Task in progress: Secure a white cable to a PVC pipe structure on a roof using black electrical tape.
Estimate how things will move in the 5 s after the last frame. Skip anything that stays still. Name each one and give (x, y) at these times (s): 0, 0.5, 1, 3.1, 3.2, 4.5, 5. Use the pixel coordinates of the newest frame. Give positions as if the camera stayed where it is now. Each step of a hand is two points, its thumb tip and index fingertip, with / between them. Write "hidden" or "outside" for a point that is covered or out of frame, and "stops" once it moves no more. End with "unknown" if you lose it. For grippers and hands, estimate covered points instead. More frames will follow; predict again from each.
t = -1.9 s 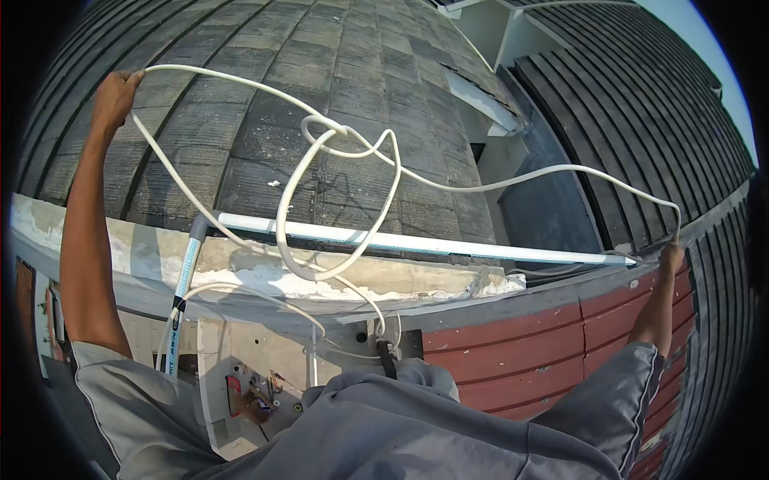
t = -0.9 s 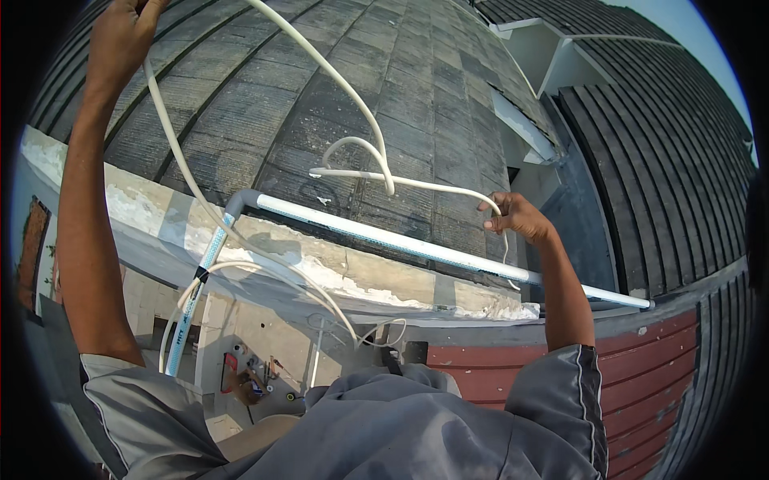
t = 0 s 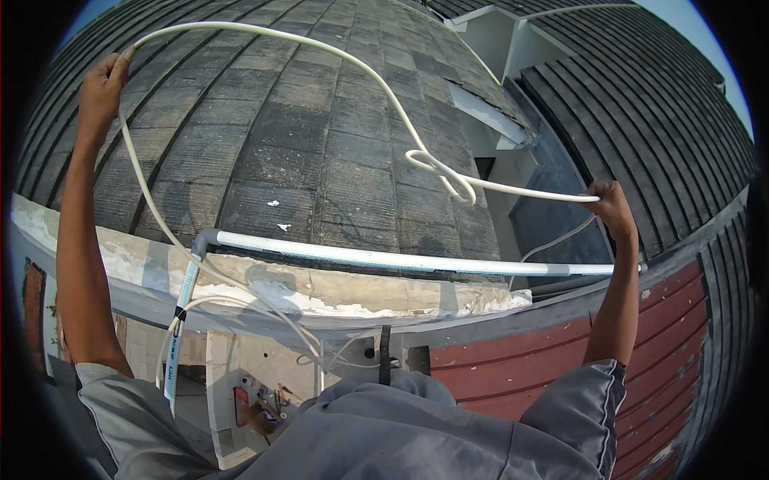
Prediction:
white cable: (402, 114) (383, 107) (386, 102) (348, 215) (353, 214) (373, 251) (411, 269)
black electrical tape roll: hidden hidden hidden hidden hidden (379, 346) (358, 361)
left hand: (128, 54)/(119, 84) outside/(169, 9) (155, 113)/(141, 133) (252, 221)/(238, 208) (249, 236)/(235, 223) (400, 334)/(411, 327) (387, 346)/(388, 347)
right hand: (577, 204)/(582, 203) (393, 226)/(399, 223) (604, 171)/(604, 174) (553, 228)/(554, 219) (552, 232)/(553, 223) (504, 252)/(517, 272) (379, 380)/(386, 354)

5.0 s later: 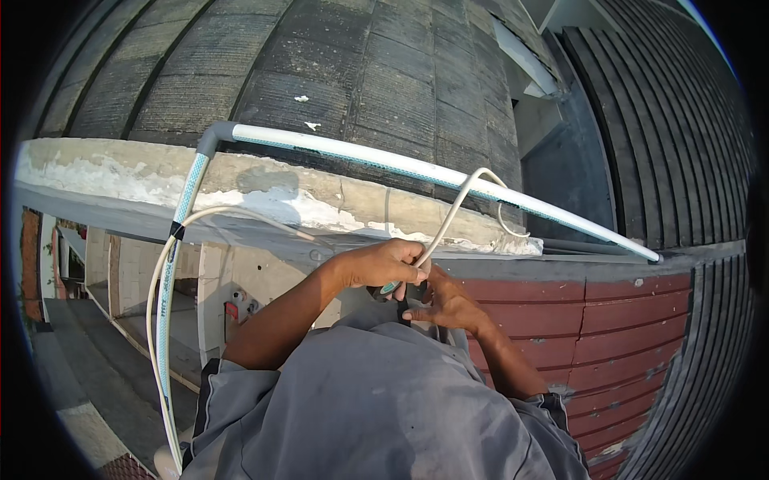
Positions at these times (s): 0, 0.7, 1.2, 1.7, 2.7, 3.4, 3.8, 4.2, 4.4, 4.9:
white cable: (463, 194) (423, 315) (440, 285) (399, 238) (289, 60) (290, 90) (304, 110) (290, 116) (287, 118) (316, 112)
black electrical tape roll: (387, 289) (342, 274) (304, 260) (341, 251) hidden hidden hidden hidden hidden hidden
left hand: (423, 276)/(422, 277) (296, 216)/(290, 231) (300, 207)/(321, 220) (341, 194)/(373, 209) (229, 155)/(228, 126) (227, 135)/(234, 119) (233, 139)/(249, 110) (230, 143)/(248, 105) (232, 140)/(247, 101) (248, 141)/(259, 107)
right hand: (405, 313)/(413, 283) (635, 155)/(621, 138) (619, 185)/(612, 188) (384, 285)/(396, 227) (367, 49)/(371, 45) (368, 100)/(376, 95) (355, 172)/(382, 148) (370, 165)/(374, 148) (373, 165)/(374, 149) (352, 173)/(371, 147)

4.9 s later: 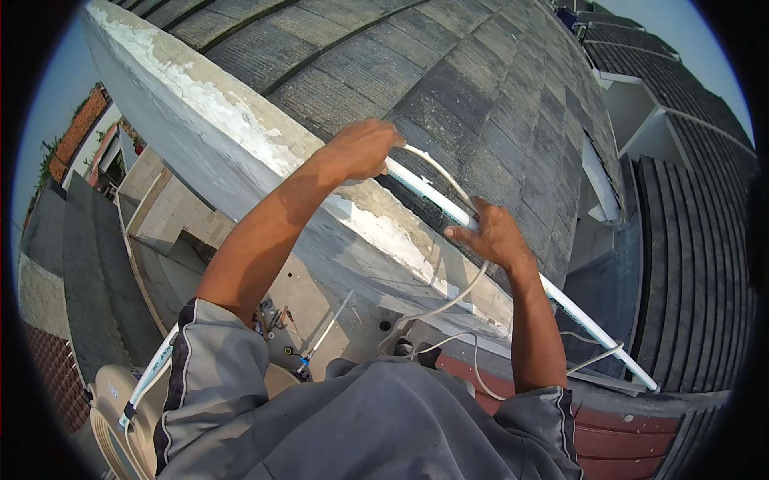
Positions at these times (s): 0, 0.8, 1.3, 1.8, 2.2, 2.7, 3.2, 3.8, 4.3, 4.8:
white cable: (445, 174) (505, 262) (534, 294) (600, 254) (549, 243) (494, 230) (358, 170) (405, 171) (411, 173) (411, 173)
black electrical tape roll: hidden hidden hidden hidden hidden hidden hidden (399, 231) (414, 263) (422, 263)
left hand: (380, 168)/(401, 145) (426, 210)/(429, 194) (434, 208)/(432, 194) (428, 206)/(429, 194) (424, 205)/(424, 192) (432, 213)/(435, 197) (423, 208)/(428, 180) (381, 180)/(416, 188) (392, 217)/(432, 206) (420, 266)/(420, 245)
right hand: (452, 235)/(471, 221) (532, 319)/(558, 294) (616, 440)/(609, 448) unknown

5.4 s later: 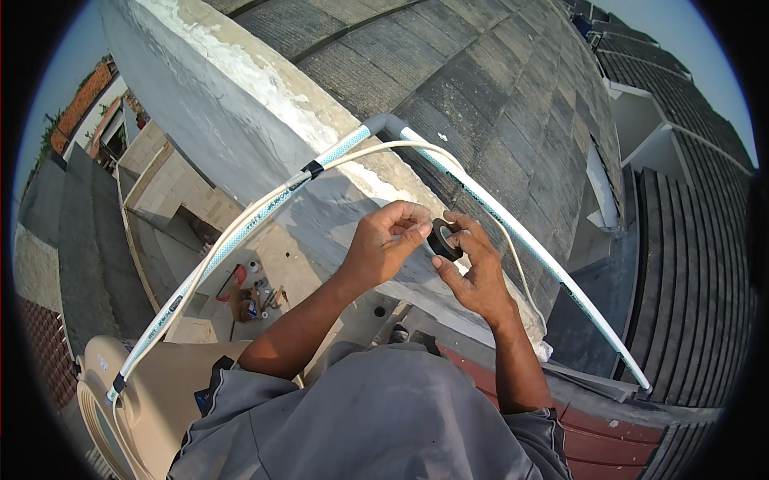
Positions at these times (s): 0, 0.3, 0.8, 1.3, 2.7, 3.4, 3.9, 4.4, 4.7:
white cable: (433, 148) (433, 148) (433, 148) (433, 148) (421, 134) (425, 136) (447, 155) (434, 154) (431, 148)
black electrical tape roll: (445, 239) (443, 238) (467, 246) (457, 238) (419, 205) (468, 226) (489, 229) (474, 219) (470, 226)
left hand: (426, 228)/(425, 226) (422, 233)/(418, 229) (420, 196)/(414, 195) (409, 184)/(404, 192) (372, 124)/(398, 115) (389, 120)/(398, 116) (430, 142)/(446, 138) (435, 151)/(424, 148) (427, 168)/(424, 154)
right hand: (434, 262)/(446, 246) (430, 261)/(441, 242) (454, 261)/(471, 259) (446, 248)/(452, 252) (415, 215)/(417, 218) (468, 222)/(468, 223) (487, 228)/(493, 225) (471, 222)/(476, 215) (465, 239)/(471, 235)

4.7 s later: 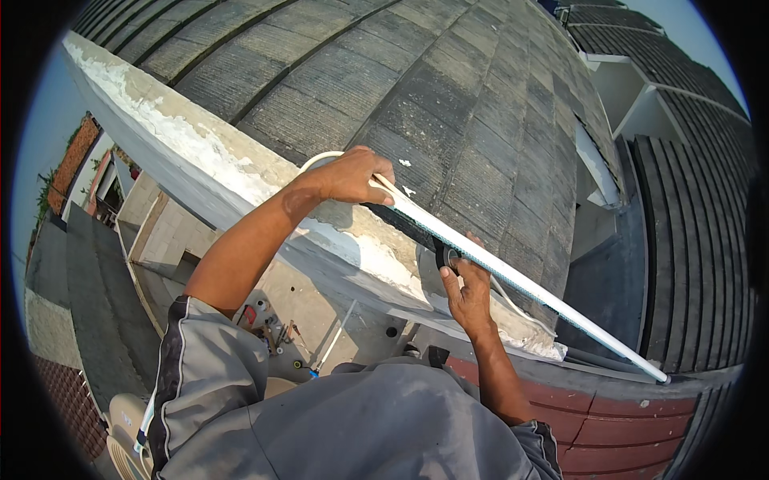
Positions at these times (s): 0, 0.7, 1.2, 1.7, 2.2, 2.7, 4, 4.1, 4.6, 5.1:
white cable: (387, 184) (397, 190) (405, 192) (401, 188) (413, 198) (402, 200) (363, 186) (361, 185) (364, 186) (356, 182)
black electrical tape roll: (446, 256) (409, 186) (405, 173) (404, 178) (396, 220) (392, 222) (426, 200) (413, 220) (402, 222) (373, 233)
left hand: (386, 206)/(383, 190) (388, 194)/(388, 185) (392, 176)/(392, 151) (388, 174)/(390, 169) (382, 194)/(385, 194) (384, 198)/(381, 198) (388, 203)/(410, 188) (387, 203)/(407, 189) (384, 203)/(402, 191) (379, 201)/(395, 183)
right hand: (441, 271)/(449, 264) (404, 206)/(412, 190) (403, 192)/(401, 179) (399, 198)/(402, 184) (388, 222)/(393, 215) (375, 220)/(384, 219) (426, 176)/(419, 207) (444, 171)/(445, 198) (381, 224)/(398, 217) (368, 246)/(373, 237)

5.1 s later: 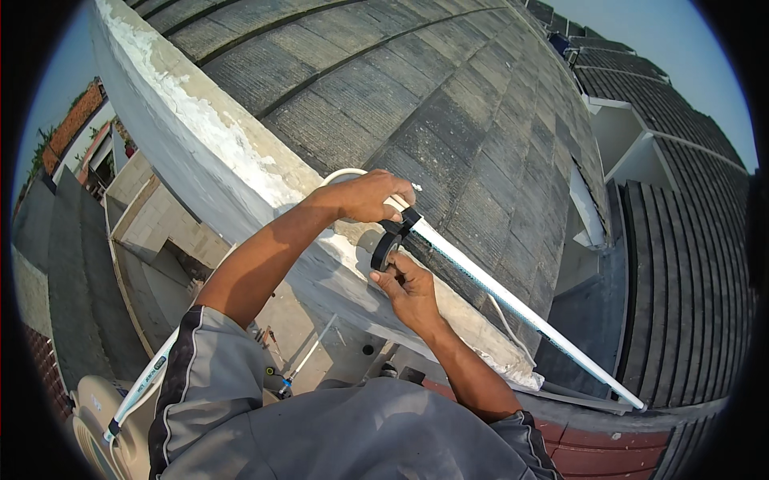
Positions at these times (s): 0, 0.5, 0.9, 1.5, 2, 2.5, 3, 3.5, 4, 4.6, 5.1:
white cable: (398, 202) (374, 190) (369, 191) (374, 184) stops
black electrical tape roll: (386, 251) (412, 179) (395, 222) (394, 218) (391, 222) (386, 222) (414, 191) (398, 206) (394, 224) (374, 247) (410, 199)
left hand: (393, 220)/(409, 205) (387, 216)/(391, 188) (381, 208)/(383, 190) (397, 225)/(385, 217) (398, 231)/(385, 223) (387, 231)/(382, 209) (422, 172)/(423, 164) (402, 211)/(401, 202) (398, 199)/(397, 195) (375, 209)/(396, 196) (381, 210)/(401, 195)
right hand: (379, 263)/(384, 255) (423, 164)/(413, 179) (401, 215)/(389, 221) (408, 215)/(405, 219) (437, 261)/(454, 241) (432, 255)/(448, 241) (425, 255)/(443, 236) (384, 255)/(400, 243) (381, 218)/(386, 222) (359, 262)/(376, 250) (425, 227)/(409, 215)

